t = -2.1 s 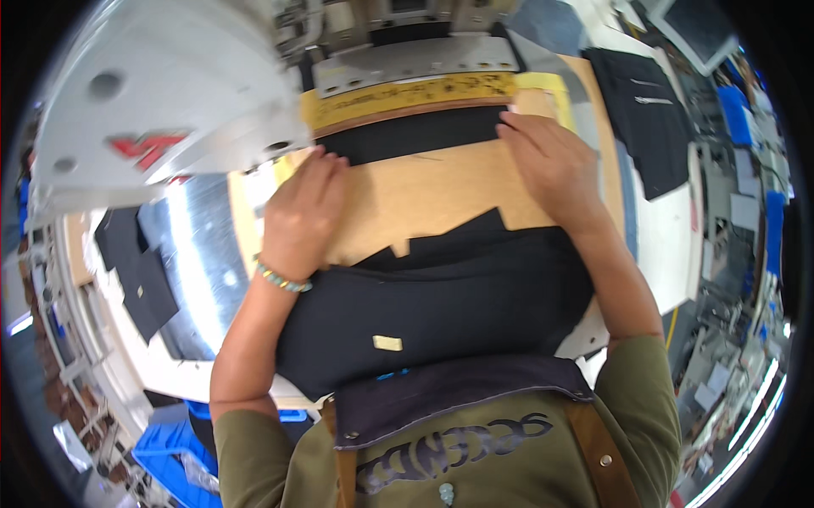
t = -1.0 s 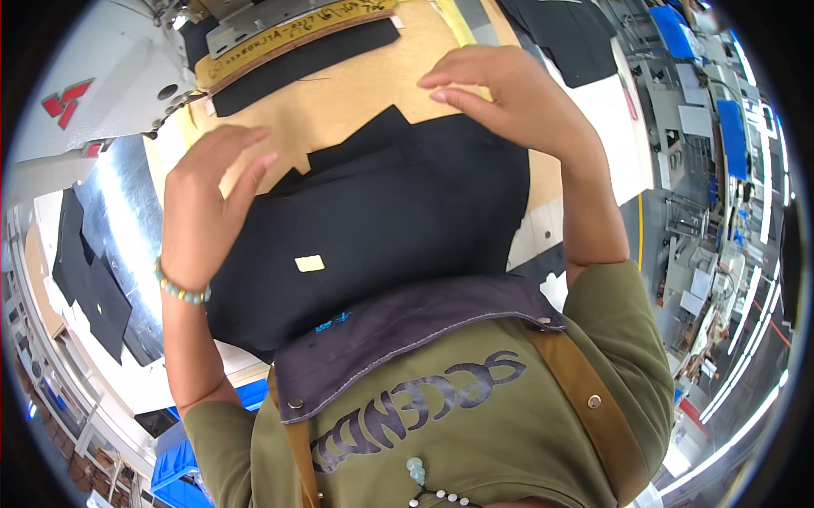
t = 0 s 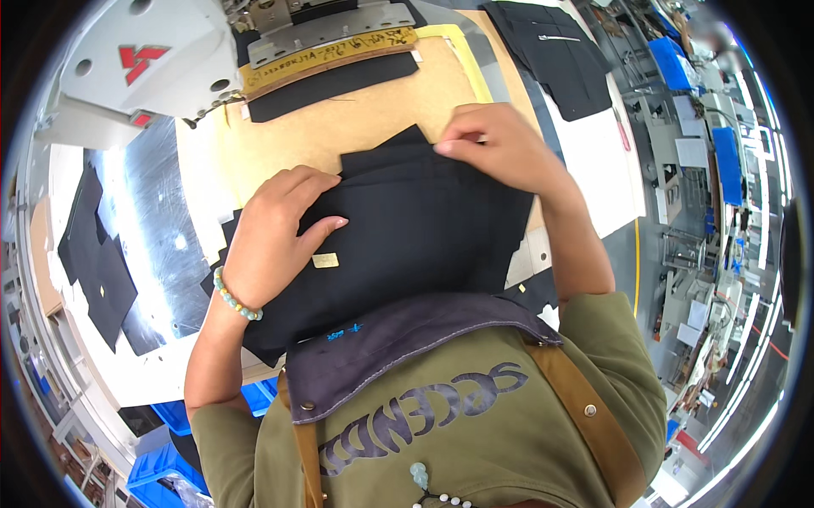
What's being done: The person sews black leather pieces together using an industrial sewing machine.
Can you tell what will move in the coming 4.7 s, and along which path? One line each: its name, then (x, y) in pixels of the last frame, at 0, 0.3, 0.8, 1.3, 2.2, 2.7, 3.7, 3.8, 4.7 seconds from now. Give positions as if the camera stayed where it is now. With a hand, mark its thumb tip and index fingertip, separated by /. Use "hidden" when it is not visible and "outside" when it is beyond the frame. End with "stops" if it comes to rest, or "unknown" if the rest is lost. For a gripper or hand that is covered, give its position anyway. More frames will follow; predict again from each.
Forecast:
black panel with yellow sticker: (382, 235) (550, 47) (375, 209) (348, 152) (334, 138) (334, 142) (340, 138) stops
left hand: (334, 222)/(330, 183) (336, 221)/(332, 175) (262, 214)/(279, 166) (256, 154)/(263, 116) (244, 148)/(254, 118) (243, 146)/(254, 117) (311, 121)/(319, 90) (309, 120)/(318, 90) (302, 124)/(320, 83)
right hand: (445, 143)/(453, 145) (596, 55)/(597, 46) (381, 121)/(380, 113) (341, 82)/(343, 84) (335, 68)/(335, 67) (341, 72)/(340, 70) (337, 69)/(341, 66) (337, 69)/(341, 66) (358, 96)/(338, 84)

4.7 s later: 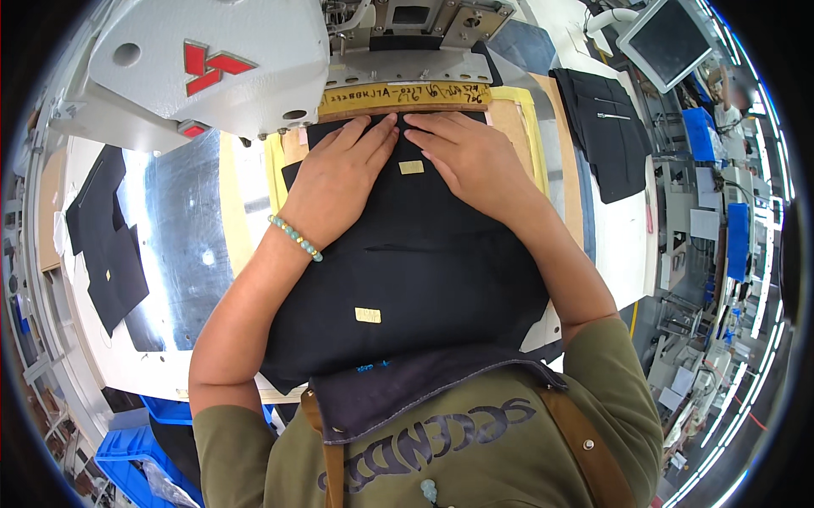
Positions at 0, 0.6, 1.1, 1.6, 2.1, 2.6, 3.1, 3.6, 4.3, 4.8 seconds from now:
black panel with yellow sticker: (404, 184) (398, 185) (395, 185) (391, 184) (383, 187) (361, 192) (357, 191) (360, 195) (357, 188) (348, 189)
left hand: (365, 165)/(395, 126) (347, 192)/(354, 151) (333, 190)/(337, 148) (331, 183)/(337, 147) (355, 183)/(369, 151) (334, 180)/(349, 147) (335, 179)/(351, 142) (330, 178)/(345, 144) (335, 176)/(344, 144) (352, 183)/(357, 151)
right hand: (431, 153)/(414, 135) (437, 155)/(412, 135) (434, 157)/(410, 135) (430, 158)/(407, 138) (417, 163)/(395, 142) (384, 167)/(368, 144) (399, 169)/(384, 137) (445, 180)/(434, 147) (447, 174)/(431, 144) (442, 177)/(426, 146)

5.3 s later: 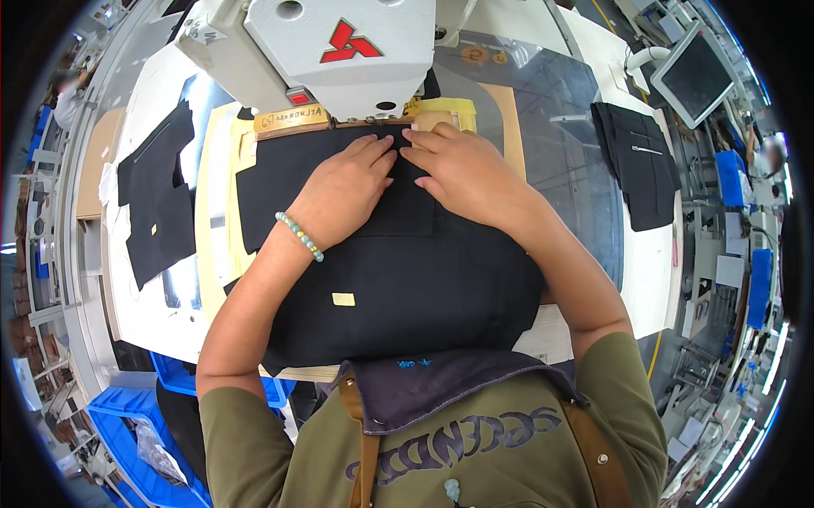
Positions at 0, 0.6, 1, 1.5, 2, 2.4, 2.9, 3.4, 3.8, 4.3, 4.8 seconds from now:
black panel with yellow sticker: (337, 180) (326, 183) (311, 186) (350, 183) (426, 180) (441, 204) (458, 278) (653, 342) (584, 422) (535, 371) (531, 375)
black piece with zipper: hidden (323, 128) (323, 128) (345, 136) (417, 131) (432, 129) (454, 195) (684, 300) (608, 404) (572, 353) (572, 354)
left hand: (383, 181)/(392, 153) (319, 171)/(322, 149) (218, 176)/(225, 164) (240, 178)/(260, 160) (322, 161)/(336, 154) (339, 196)/(351, 172) (377, 232)/(374, 235) (410, 255)/(428, 228) (397, 254)/(405, 217) (389, 277)/(401, 235) (365, 263)/(370, 213)
right hand: (420, 182)/(411, 156) (419, 175)/(411, 145) (382, 156)/(387, 140) (472, 141)/(449, 129) (488, 138)/(509, 158) (515, 151)/(531, 177) (543, 279)/(538, 232) (703, 373)/(721, 359) (630, 416)/(640, 401) (589, 409)/(596, 404) (526, 366)/(535, 363)

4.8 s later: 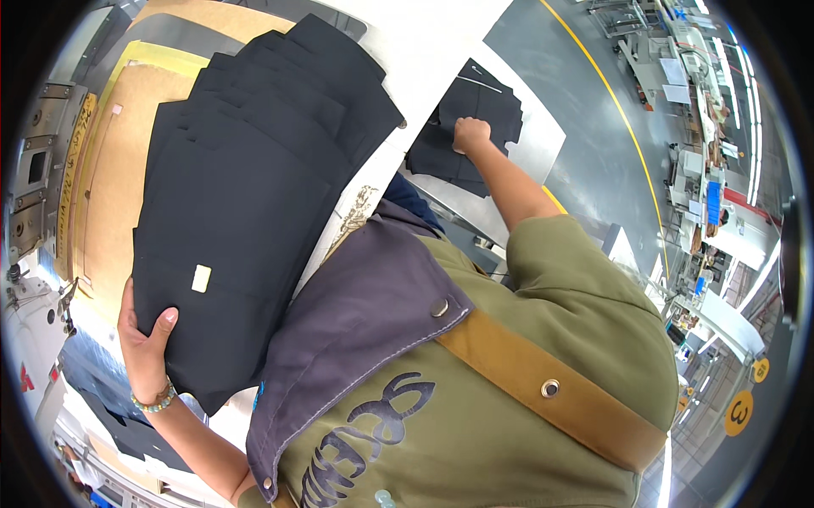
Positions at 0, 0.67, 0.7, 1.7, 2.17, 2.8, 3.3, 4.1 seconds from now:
black panel with yellow sticker: (473, 142) (464, 139) (459, 138) (447, 151) (447, 151) hidden hidden hidden
black piece with zipper: (483, 89) (473, 81) (469, 76) hidden hidden hidden hidden hidden
black piece with zipper: hidden hidden hidden outside hidden (198, 66) (174, 74) (143, 104)
left hand: (173, 305)/(145, 269) (153, 331)/(128, 299) (155, 331)/(129, 297) (163, 316)/(143, 291) (129, 323)/(102, 306) (141, 258)/(119, 232) (128, 214)/(116, 181) (113, 224)/(100, 199)
right hand: (458, 141)/(462, 131) (471, 95)/(466, 88) (478, 87)/(473, 80) outside unknown

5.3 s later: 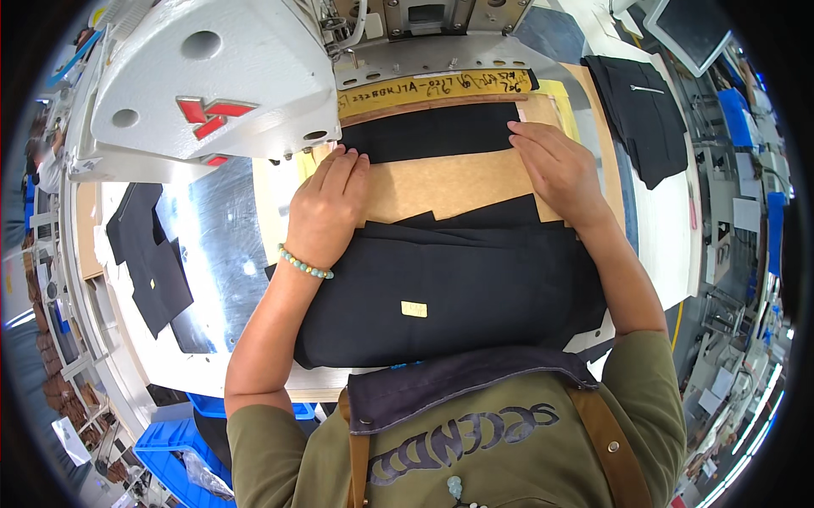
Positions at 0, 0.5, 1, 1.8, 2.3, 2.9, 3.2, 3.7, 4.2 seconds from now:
black panel with yellow sticker: (432, 300) (432, 300) (432, 300) (432, 300) (432, 300) (432, 300) (432, 300) (435, 313) (460, 263)
left hand: (353, 181)/(361, 157) (340, 180)/(352, 157) (341, 177)/(352, 157) (344, 178)/(353, 156) (350, 179)/(361, 158) (348, 179)/(359, 159) (363, 207)/(370, 184) (395, 292)/(394, 277) (372, 218)/(372, 196)
right hand: (523, 150)/(516, 139) (521, 153)/(513, 140) (520, 150)/(512, 136) (521, 148)/(511, 133) (523, 142)/(519, 132) (522, 145)/(516, 135) (535, 182)/(531, 163) (442, 288)/(441, 267) (477, 183)/(475, 178)

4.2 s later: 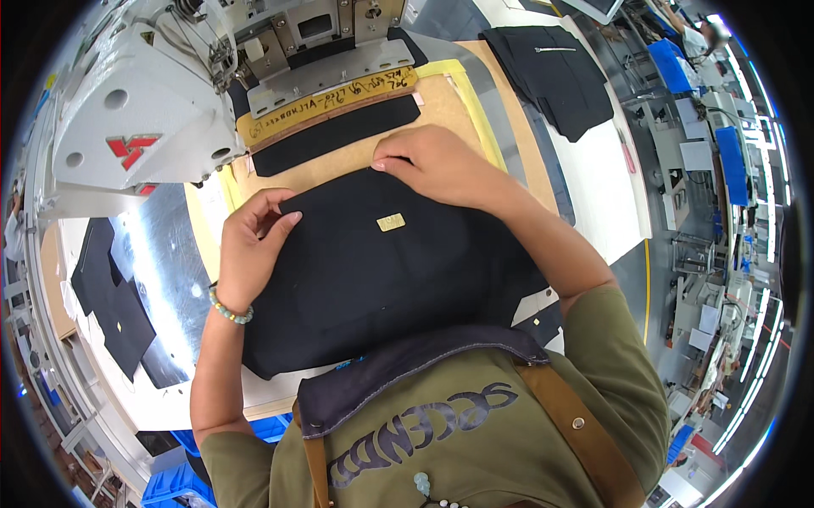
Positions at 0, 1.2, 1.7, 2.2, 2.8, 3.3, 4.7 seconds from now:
black panel with yellow sticker: (388, 248) (354, 186) (353, 182) (355, 180) (357, 178) (353, 180) (331, 186)
left hand: (294, 219)/(292, 200) (258, 191)/(268, 165) (261, 190)/(267, 165) (325, 170)/(332, 135) (323, 168)/(329, 134) (318, 181)/(324, 144) (289, 196)/(291, 165)
right hand: (381, 166)/(382, 163) (346, 116)/(345, 110) (345, 115)/(346, 107) (345, 113)/(347, 107) (397, 116)/(387, 106) (369, 151)/(342, 137) (351, 163)/(328, 146)

